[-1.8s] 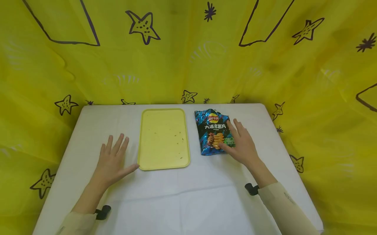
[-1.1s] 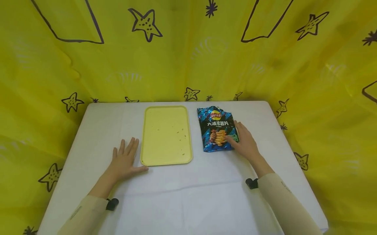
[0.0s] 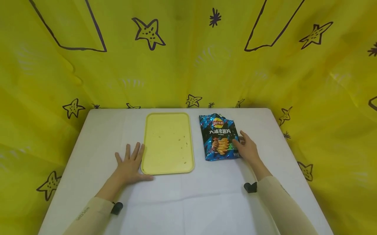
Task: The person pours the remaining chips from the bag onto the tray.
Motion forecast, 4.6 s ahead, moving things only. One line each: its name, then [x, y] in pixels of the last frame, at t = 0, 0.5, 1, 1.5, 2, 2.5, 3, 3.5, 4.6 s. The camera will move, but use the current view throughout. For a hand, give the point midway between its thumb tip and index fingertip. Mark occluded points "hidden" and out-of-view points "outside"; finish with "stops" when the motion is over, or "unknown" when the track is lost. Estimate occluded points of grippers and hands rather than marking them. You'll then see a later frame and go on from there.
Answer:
blue Lay's chip bag: [219, 137] [221, 138] [220, 138] [216, 134] [212, 133] [208, 133] [203, 133] [197, 134] [191, 135]
right hand: [241, 135] [241, 136] [241, 136] [239, 129] [235, 126] [232, 126] [225, 124] [216, 122] [201, 121]

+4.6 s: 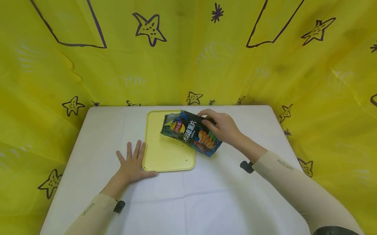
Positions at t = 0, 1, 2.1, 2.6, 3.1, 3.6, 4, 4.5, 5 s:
right hand: [203, 119] [200, 119] [196, 118] [196, 115] [193, 117] [191, 114] [186, 115] [184, 115] [180, 115]

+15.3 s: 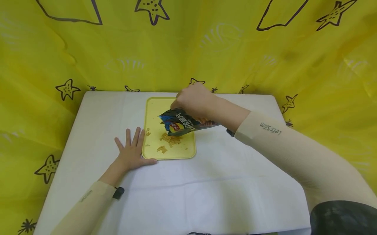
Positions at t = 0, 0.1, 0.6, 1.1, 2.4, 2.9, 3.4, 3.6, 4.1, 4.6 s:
blue Lay's chip bag: [186, 121] [184, 120] [186, 120] [185, 121] [185, 118] [185, 118] [183, 119] [183, 118] [178, 120] [175, 120]
right hand: [183, 113] [183, 113] [184, 113] [182, 112] [181, 110] [181, 109] [177, 108] [177, 111] [171, 112] [168, 112]

